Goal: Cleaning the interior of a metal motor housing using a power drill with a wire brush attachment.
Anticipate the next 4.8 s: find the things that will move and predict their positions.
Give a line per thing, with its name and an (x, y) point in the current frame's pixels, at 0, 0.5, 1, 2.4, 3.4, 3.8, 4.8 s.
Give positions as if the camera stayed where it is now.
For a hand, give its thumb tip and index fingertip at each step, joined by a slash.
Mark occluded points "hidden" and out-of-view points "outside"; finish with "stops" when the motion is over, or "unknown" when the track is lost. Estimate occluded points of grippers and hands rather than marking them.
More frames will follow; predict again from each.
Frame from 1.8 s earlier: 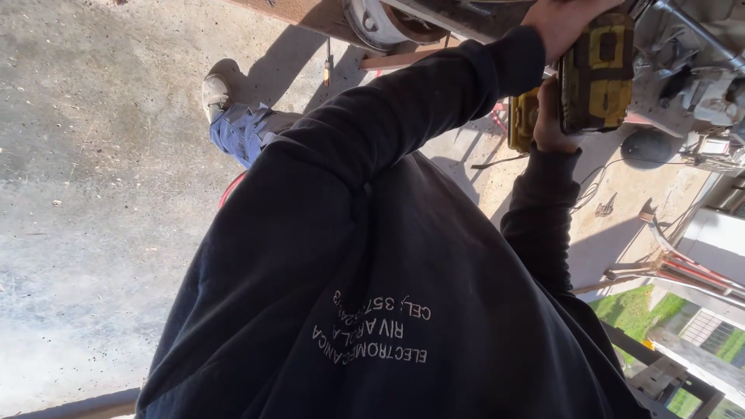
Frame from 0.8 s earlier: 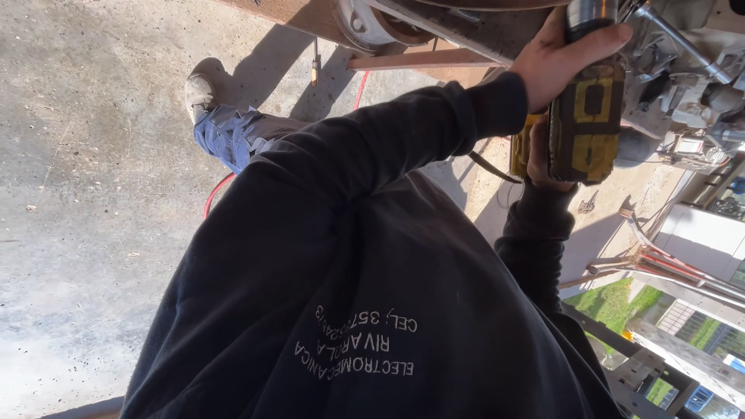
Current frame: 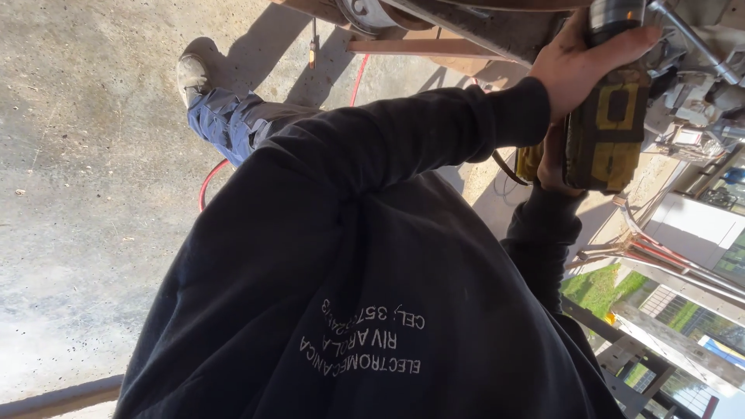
yellow and black cordless drill with wire brush: (609, 113) (598, 91) (624, 54) (630, 120) (602, 165) (535, 156) (493, 143)
left hand: (641, 48)/(635, 22) (625, 30)/(627, 18) outside (657, 34)/(662, 16) (649, 109)/(652, 97) (597, 122)/(596, 105) (524, 108)/(501, 107)
right hand: (558, 168)/(590, 164) (577, 89)/(604, 76) (581, 71)/(597, 58) (573, 136)/(602, 117) (561, 139)/(610, 133) (514, 138)/(556, 123) (486, 128)/(524, 106)

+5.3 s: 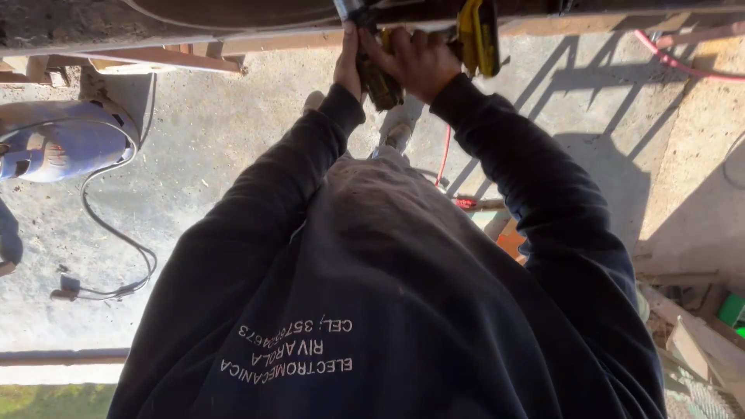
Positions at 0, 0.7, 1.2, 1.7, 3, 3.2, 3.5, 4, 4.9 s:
yellow and black cordless drill with wire brush: (382, 68) (368, 71) (357, 77) (357, 87) (341, 94) (356, 108) (359, 154) (379, 109) (356, 32)
left hand: (344, 26)/(374, 29) (329, 33)/(361, 42) (327, 29)/(359, 47) (319, 40)/(352, 48) (330, 51)/(348, 75) (359, 82)/(361, 99) (361, 111)/(363, 123) (378, 50)/(380, 37) outside
right hand: (393, 39)/(365, 20) (378, 49)/(349, 30) (376, 60)/(345, 29) (371, 68)/(336, 39) (364, 100)/(333, 63) (371, 119)/(352, 80) (378, 164)/(356, 118) (395, 127)/(394, 82) (377, 41)/(395, 25)

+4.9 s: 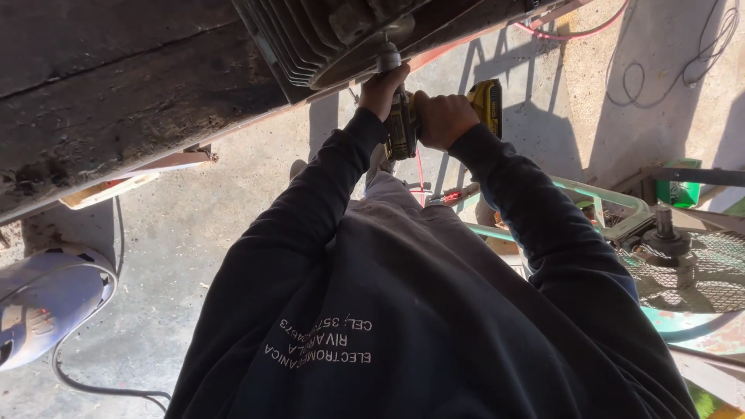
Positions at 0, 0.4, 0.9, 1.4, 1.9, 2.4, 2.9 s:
left hand: (405, 66)/(403, 81) (402, 60)/(402, 68) (407, 69)/(407, 78) (403, 73)/(408, 83) (393, 78)/(376, 76) (396, 74)/(376, 78) (393, 68)/(361, 77)
right hand: (416, 118)/(429, 102) (413, 111)/(423, 97) (428, 118)/(432, 101) (434, 112)/(434, 94) (420, 115)/(415, 88) (424, 117)/(419, 91) (426, 98)/(420, 83)

